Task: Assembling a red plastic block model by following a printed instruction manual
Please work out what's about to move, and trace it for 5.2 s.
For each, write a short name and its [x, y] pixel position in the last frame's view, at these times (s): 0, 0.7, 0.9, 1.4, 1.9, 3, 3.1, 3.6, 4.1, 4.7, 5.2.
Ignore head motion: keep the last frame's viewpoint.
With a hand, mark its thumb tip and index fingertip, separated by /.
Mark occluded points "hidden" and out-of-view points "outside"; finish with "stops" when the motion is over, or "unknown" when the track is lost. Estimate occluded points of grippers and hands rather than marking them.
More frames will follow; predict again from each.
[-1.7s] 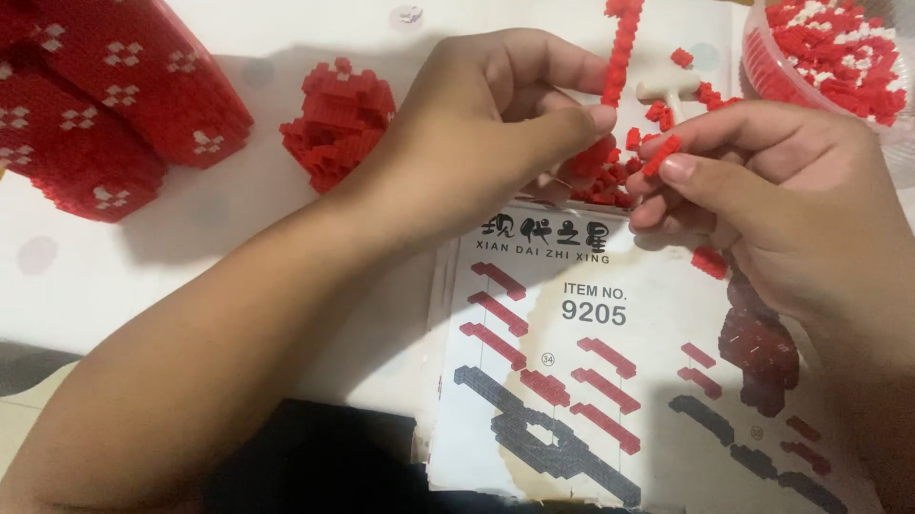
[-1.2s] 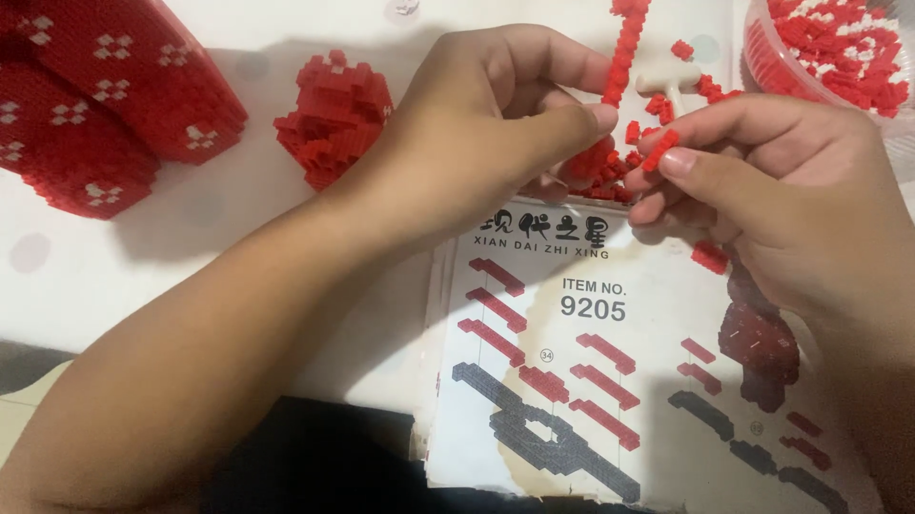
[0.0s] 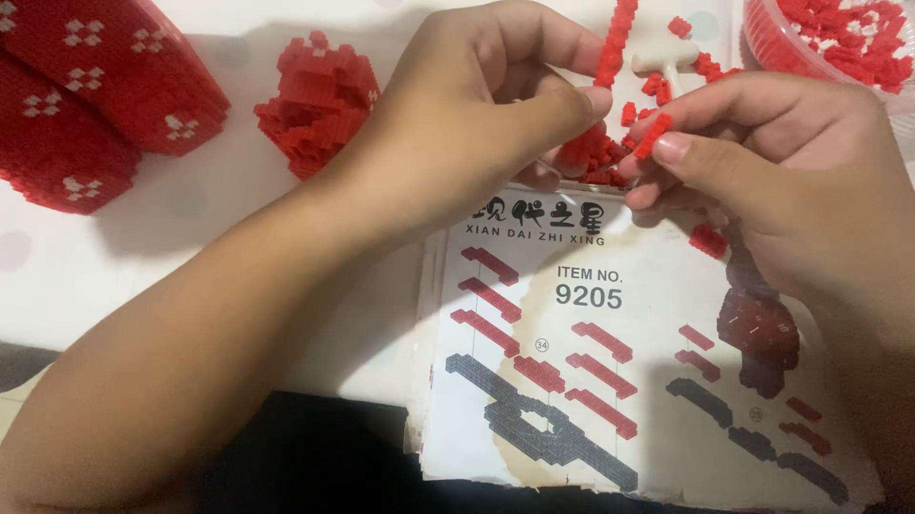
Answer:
long red block strip: [619, 30] [623, 39] [622, 59] [629, 81] [634, 92] [648, 99] stops
short red block piece: [652, 136] [649, 141] [646, 144] stops
ring-shaped red block assembly: [579, 150] [578, 155] [582, 167] [601, 175] hidden hidden hidden hidden hidden hidden hidden
left hand: [600, 90]/[613, 80] [602, 104]/[620, 88] [606, 124]/[628, 100] [615, 154]/[630, 111] [617, 189]/[641, 116] [606, 188]/[633, 118] [607, 191]/[636, 117] [610, 193]/[640, 120] [610, 189]/[640, 115] [614, 191]/[645, 117] [618, 186]/[654, 121]
right hand: [653, 140]/[655, 126] [648, 141]/[642, 135] [647, 147]/[640, 142] [644, 153]/[640, 151] [638, 157]/[631, 155] [642, 156]/[641, 154] [642, 153]/[641, 153] [637, 157]/[636, 155] [638, 158]/[637, 157] stops

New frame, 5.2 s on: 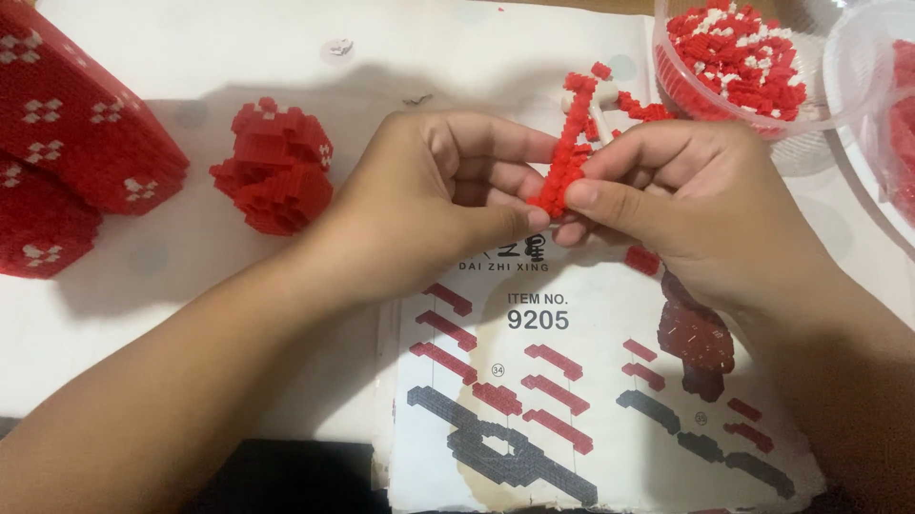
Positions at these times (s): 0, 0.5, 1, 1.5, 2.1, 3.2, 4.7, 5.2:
long red block strip: [568, 143] [563, 147] [566, 133] [563, 142] [562, 147] [581, 164] [603, 170] [557, 100]
ring-shaped red block assembly: hidden hidden hidden hidden hidden [510, 271] [514, 265] [547, 183]
left hand: [545, 221]/[571, 163] [538, 223]/[562, 136] [549, 207]/[555, 182] [556, 219]/[559, 209] [558, 221]/[556, 221] [566, 238]/[557, 235] [561, 227]/[554, 242] [543, 162]/[539, 177]
right hand: [566, 192]/[570, 192] [561, 196]/[569, 197] [562, 196]/[570, 174] [566, 191]/[573, 183] [562, 193]/[576, 191] [573, 189]/[589, 199] [607, 174]/[571, 178] [689, 88]/[628, 115]

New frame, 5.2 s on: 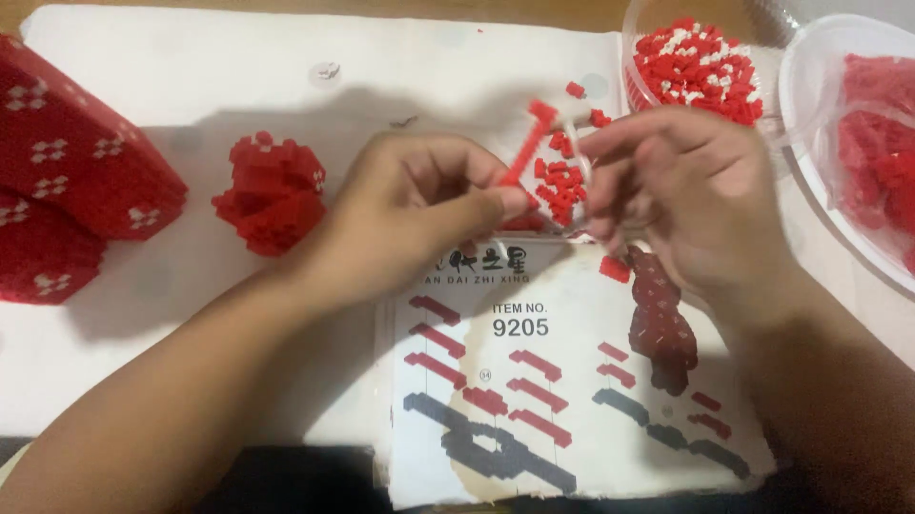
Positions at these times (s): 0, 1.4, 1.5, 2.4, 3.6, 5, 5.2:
long red block strip: [526, 150] [411, 72] [413, 78] [445, 94] [517, 175] [457, 112] [446, 126]
ring-shaped red block assembly: [520, 220] [403, 155] [406, 160] [430, 178] [487, 245] [470, 187] [460, 184]
flat rectangular red block: [615, 268] [615, 268] [615, 268] [615, 268] [595, 254] [576, 301] [576, 301]
left hand: [516, 202]/[514, 214] [408, 120]/[432, 106] [409, 120]/[430, 110] [450, 122]/[451, 147] [521, 197]/[526, 221] [473, 161]/[482, 163] [469, 150]/[471, 155]
right hand: [637, 140]/[589, 157] [608, 159]/[596, 154] [611, 173]/[589, 158] [606, 191]/[594, 171] [601, 299]/[593, 223] [572, 229]/[566, 215] [564, 294]/[566, 278]

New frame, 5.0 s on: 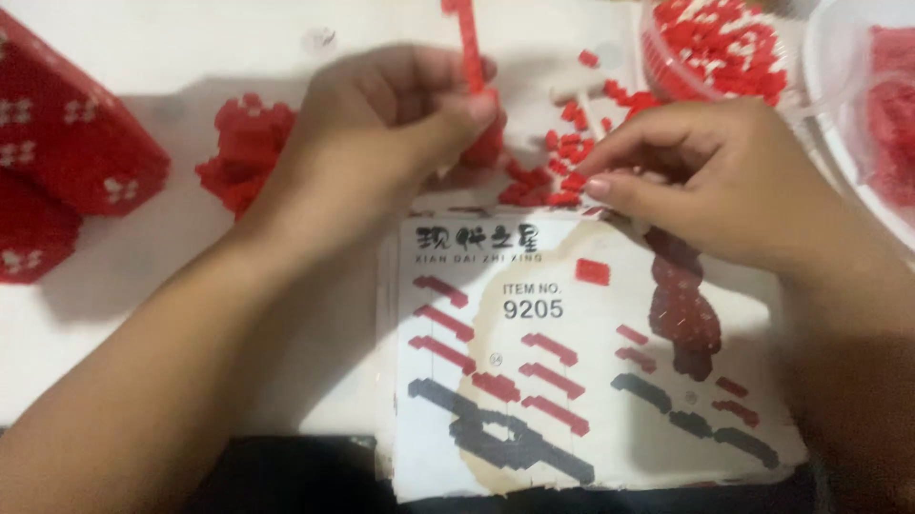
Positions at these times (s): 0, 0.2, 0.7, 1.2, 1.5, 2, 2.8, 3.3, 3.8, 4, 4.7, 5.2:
long red block strip: [470, 50] [460, 59] hidden hidden hidden [459, 68] outside outside outside outside outside outside
ring-shaped red block assembly: [483, 138] [474, 129] [481, 145] [500, 161] [499, 154] [471, 117] [441, 79] [409, 51] [423, 69] [426, 70] [396, 55] [324, 52]
small white plastic mallet: [590, 116] [590, 116] [590, 116] [590, 116] [590, 116] [590, 116] [590, 116] [590, 116] [614, 122] [619, 122] [602, 118] [602, 118]
left hand: [487, 108]/[497, 111] [485, 89]/[488, 94] [489, 125]/[476, 144] [508, 134]/[461, 153] [499, 134]/[479, 134] [470, 84]/[464, 113] [437, 43]/[447, 26] outside [398, 12]/[427, 15] [405, 9]/[429, 15] outside outside/[362, 12]
right hand: [589, 192]/[582, 178] [579, 263]/[580, 247] [573, 249]/[576, 240] [570, 246]/[577, 246] [574, 237]/[584, 239] [617, 315]/[613, 275] [618, 164]/[623, 164] [645, 142]/[639, 144] [659, 159]/[645, 149] [676, 168]/[655, 160] [641, 184]/[638, 154] [654, 172]/[654, 166]

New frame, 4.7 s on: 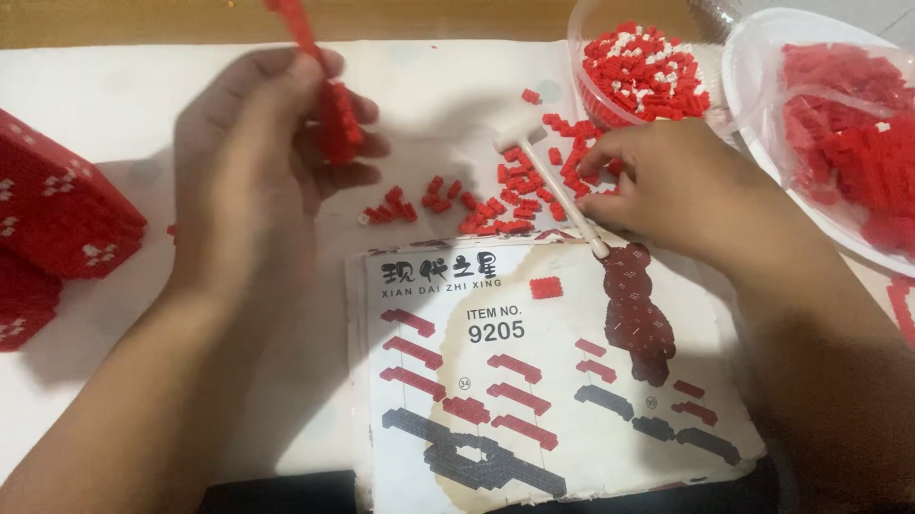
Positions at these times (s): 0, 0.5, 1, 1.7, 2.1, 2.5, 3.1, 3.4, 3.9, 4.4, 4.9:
long red block strip: [299, 26] [254, 31] [401, 164] [392, 157] [390, 157] [398, 160] [372, 149] [375, 151] [351, 153] [387, 203] [370, 197]
ring-shaped red block assembly: [337, 121] [273, 124] [504, 228] [508, 223] [484, 240] [484, 241] [496, 237] [511, 228] [534, 184] [519, 216] [524, 231]
left hand: [305, 70]/[340, 73] [240, 70]/[304, 88] [493, 222]/[420, 202] [475, 209]/[402, 203] [461, 211]/[393, 205] [464, 215]/[399, 208] [475, 209]/[380, 204] [477, 225]/[390, 209] [478, 237]/[376, 222] [491, 224]/[390, 249] [499, 245]/[390, 245]
right hand: [587, 205]/[583, 178] [595, 195]/[595, 189] [517, 245]/[513, 225] [544, 189]/[528, 173] [495, 234]/[522, 253] [494, 235]/[510, 254] [514, 216]/[510, 235] [528, 206]/[510, 217] [570, 195]/[558, 174] [523, 233]/[514, 210] [542, 211]/[528, 218]

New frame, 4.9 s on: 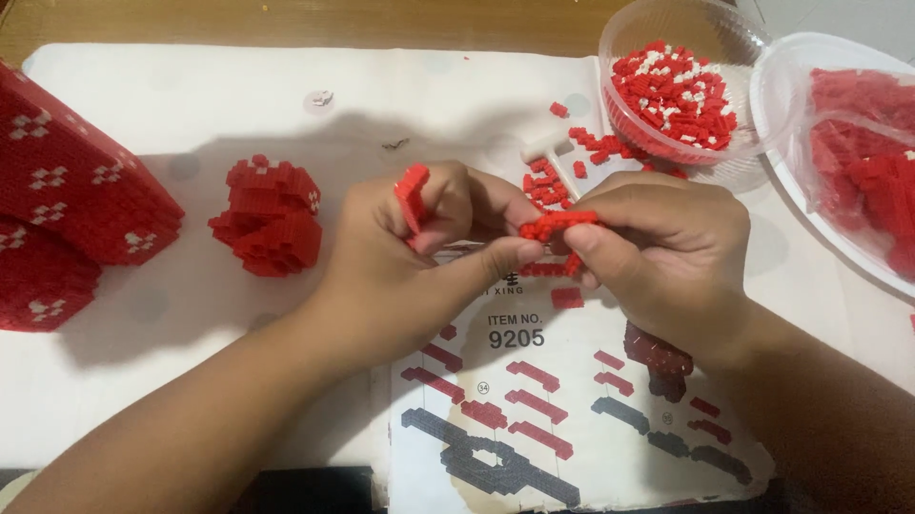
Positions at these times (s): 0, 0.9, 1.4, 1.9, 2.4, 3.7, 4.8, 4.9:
long red block strip: [410, 200] [449, 203] [425, 180] [406, 176] [411, 171] [429, 173] [521, 198] [523, 199]
ring-shaped red block assembly: [555, 240] [531, 238] [534, 247] [534, 250] [545, 248] [522, 266] [537, 266] [539, 265]
left hand: [531, 253]/[427, 247] [514, 228]/[433, 247] [520, 236]/[429, 241] [518, 232]/[416, 232] [525, 234]/[427, 225] [522, 253]/[438, 234] [537, 257]/[536, 227] [536, 259]/[535, 229]
right hand: [572, 221]/[557, 228] [534, 243]/[515, 222] [543, 235]/[546, 247] [546, 232]/[548, 249] [557, 233]/[547, 240] [529, 270]/[514, 202] [552, 212]/[550, 205] [557, 215]/[556, 204]

